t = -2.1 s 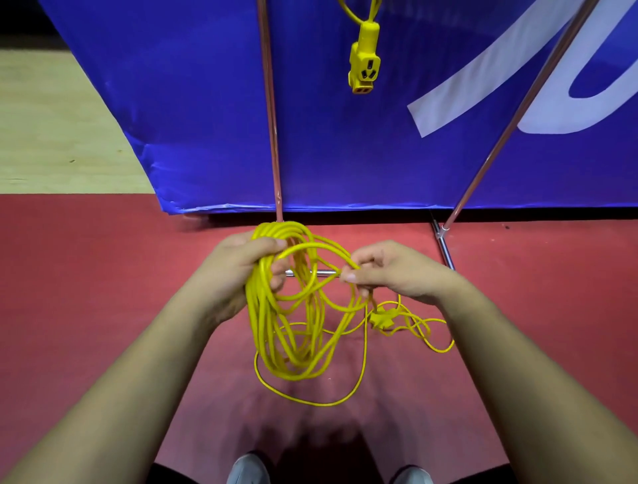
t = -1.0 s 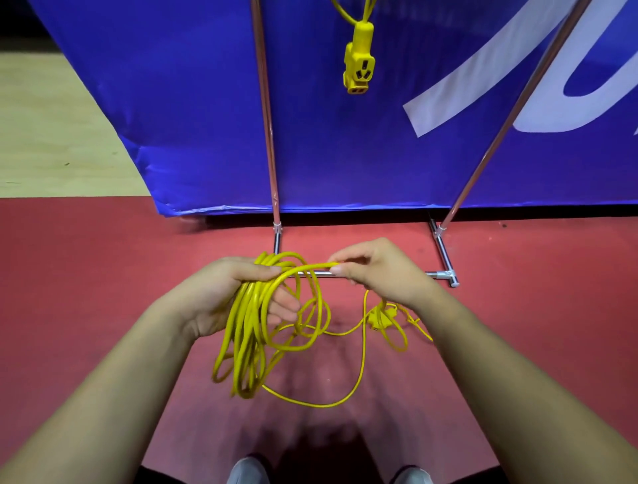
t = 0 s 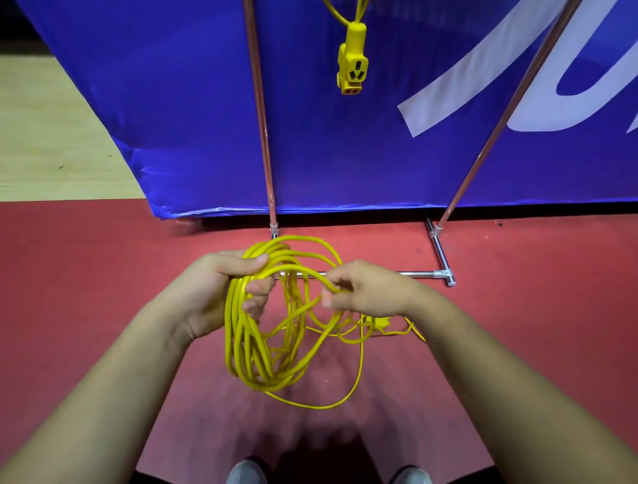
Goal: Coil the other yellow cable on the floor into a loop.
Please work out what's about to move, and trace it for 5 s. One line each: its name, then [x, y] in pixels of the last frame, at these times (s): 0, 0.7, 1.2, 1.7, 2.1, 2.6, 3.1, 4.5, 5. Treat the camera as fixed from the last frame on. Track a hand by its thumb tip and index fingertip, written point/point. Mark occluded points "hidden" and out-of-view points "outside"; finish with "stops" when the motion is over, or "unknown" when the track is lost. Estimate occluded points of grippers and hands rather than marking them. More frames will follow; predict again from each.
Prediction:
yellow extension cable: [284, 317] [286, 328] [297, 331] [316, 307] [314, 310] [312, 310] [312, 311] [297, 313] [261, 309]
left hand: [276, 262]/[278, 271] [285, 266]/[293, 298] [296, 302]/[287, 293] [272, 295]/[285, 278] [283, 283]/[290, 285] [285, 289]/[319, 275] [297, 289]/[312, 285] [299, 270]/[290, 278] [285, 286]/[287, 290]
right hand: [321, 299]/[334, 302] [300, 298]/[304, 244] [320, 290]/[323, 284] [336, 250]/[348, 260] [347, 240]/[363, 252] [354, 248]/[361, 249] [351, 255]/[357, 253] [316, 260]/[325, 269] [342, 246]/[341, 256]

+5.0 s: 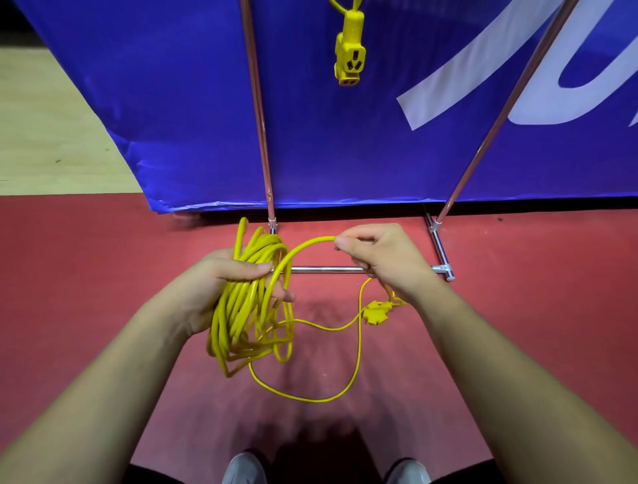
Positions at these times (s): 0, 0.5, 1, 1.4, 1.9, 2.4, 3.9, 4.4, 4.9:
yellow extension cable: [255, 302] [266, 295] [268, 310] [259, 305] [276, 299] [263, 314] [229, 282] [266, 300] [229, 280]
left hand: [279, 279]/[282, 283] [272, 259]/[268, 260] [285, 285]/[291, 290] [276, 286]/[278, 295] [269, 259]/[271, 261] [283, 283]/[278, 297] [253, 242]/[249, 245] [284, 270]/[279, 281] [251, 245]/[246, 251]
right hand: [338, 239]/[337, 250] [335, 279]/[337, 277] [300, 281]/[306, 278] [334, 261]/[337, 258] [330, 289]/[335, 289] [304, 267]/[308, 267] [329, 259]/[331, 272] [323, 282]/[304, 260] [344, 290]/[320, 265]

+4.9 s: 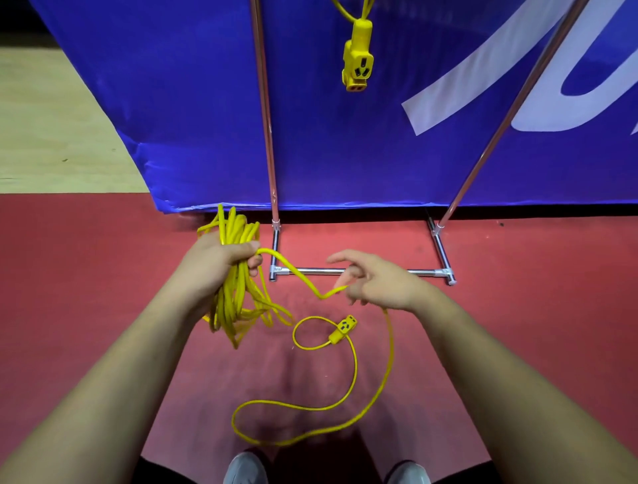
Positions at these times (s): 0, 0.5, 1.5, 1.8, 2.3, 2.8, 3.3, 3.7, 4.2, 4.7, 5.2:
yellow extension cable: [237, 279] [235, 286] [265, 303] [266, 307] [269, 292] [277, 318] [259, 323] [270, 291] [234, 276] [267, 303] [244, 297]
left hand: [260, 245]/[255, 252] [251, 252]/[253, 255] [279, 260]/[284, 276] [265, 259]/[281, 276] [269, 253]/[269, 253] [289, 265]/[293, 275] [289, 288]/[288, 295] [259, 236]/[260, 246] [227, 212]/[237, 223] [291, 273]/[294, 287] [267, 262]/[271, 281]
right hand: [349, 292]/[325, 267] [328, 233]/[315, 240] [339, 257]/[335, 257] [330, 250]/[320, 254] [333, 289]/[339, 295] [295, 268]/[299, 264] [322, 259]/[319, 260] [355, 258]/[354, 257] [346, 276]/[344, 279] [311, 266]/[308, 264] [351, 241]/[342, 246]

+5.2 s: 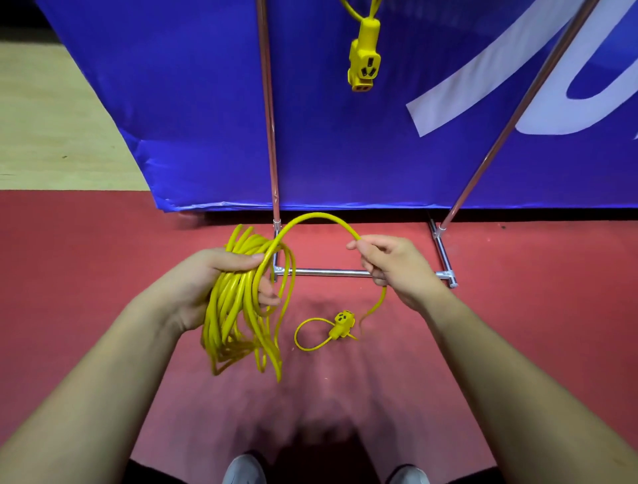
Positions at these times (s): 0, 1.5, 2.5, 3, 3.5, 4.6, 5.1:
yellow extension cable: [247, 299] [272, 319] [247, 277] [258, 292] [269, 296] [249, 303] [272, 307]
left hand: [272, 264]/[276, 284] [289, 278]/[294, 289] [246, 223]/[252, 228] [296, 276]/[299, 283] [286, 262]/[281, 269] [268, 261]/[277, 268] [281, 263]/[270, 265]
right hand: [356, 243]/[347, 249] [300, 267]/[299, 264] [353, 249]/[352, 252] [307, 276]/[307, 288] [346, 285]/[346, 279] [331, 266]/[321, 262] [332, 295]/[337, 298]

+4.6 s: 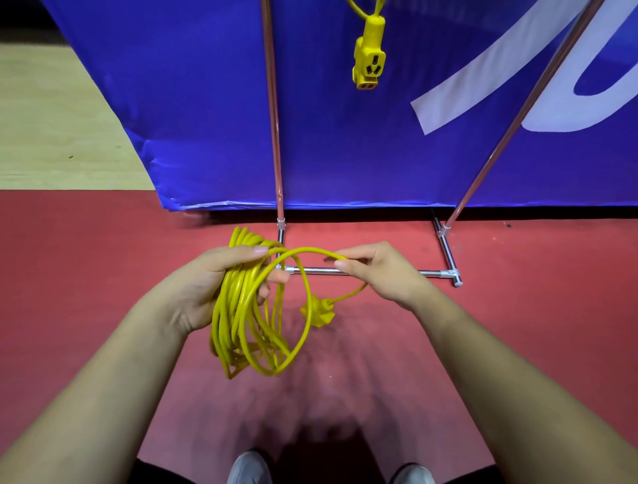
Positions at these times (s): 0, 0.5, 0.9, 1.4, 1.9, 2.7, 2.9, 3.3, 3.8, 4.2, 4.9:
yellow extension cable: [255, 301] [278, 305] [262, 314] [279, 333] [302, 332] [283, 321] [300, 326] [301, 315] [290, 297] [294, 304] [270, 302]
left hand: [274, 259]/[283, 266] [287, 261]/[276, 263] [286, 275]/[279, 286] [300, 327]/[289, 328] [293, 305]/[294, 275] [287, 303]/[290, 277] [293, 310]/[299, 290] [296, 302]/[303, 278] [290, 265]/[276, 250] [289, 270]/[280, 257] [274, 282]/[267, 259]
right hand: [337, 264]/[326, 260] [337, 293]/[342, 296] [340, 268]/[329, 268] [309, 300]/[291, 224] [322, 291]/[329, 281] [354, 265]/[351, 268] [352, 250]/[340, 252] [338, 251]/[315, 245] [284, 304]/[290, 276] [273, 290]/[276, 280] [311, 279]/[310, 279]

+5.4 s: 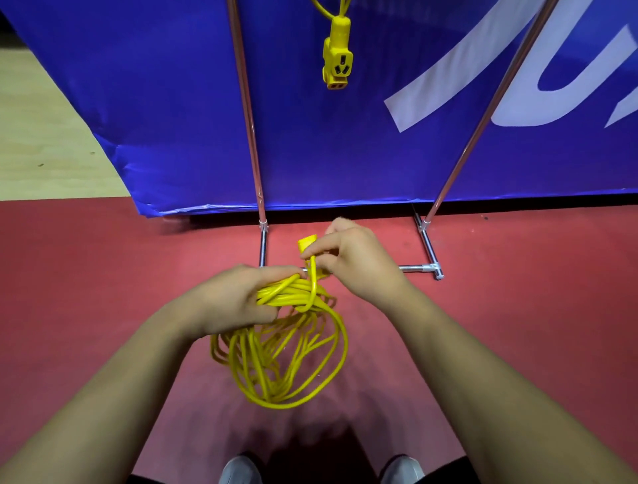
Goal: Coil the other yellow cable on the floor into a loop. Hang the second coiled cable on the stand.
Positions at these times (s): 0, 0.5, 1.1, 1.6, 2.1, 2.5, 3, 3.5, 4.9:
yellow extension cable: [283, 334] [289, 317] [266, 303] [271, 301] [284, 314] [282, 298] [302, 314] [325, 291] hidden
left hand: [277, 308]/[311, 274] [281, 285]/[296, 248] [254, 263]/[257, 242] [255, 262]/[253, 241] [264, 274]/[274, 246] [284, 264]/[290, 237] [280, 279]/[293, 248] [305, 259]/[311, 234] unknown
right hand: [313, 260]/[302, 250] [291, 244]/[284, 240] [265, 303]/[284, 289] [280, 288]/[286, 281] [334, 264]/[317, 247] [309, 272]/[310, 244] [319, 284]/[309, 272] [344, 258]/[345, 226] unknown

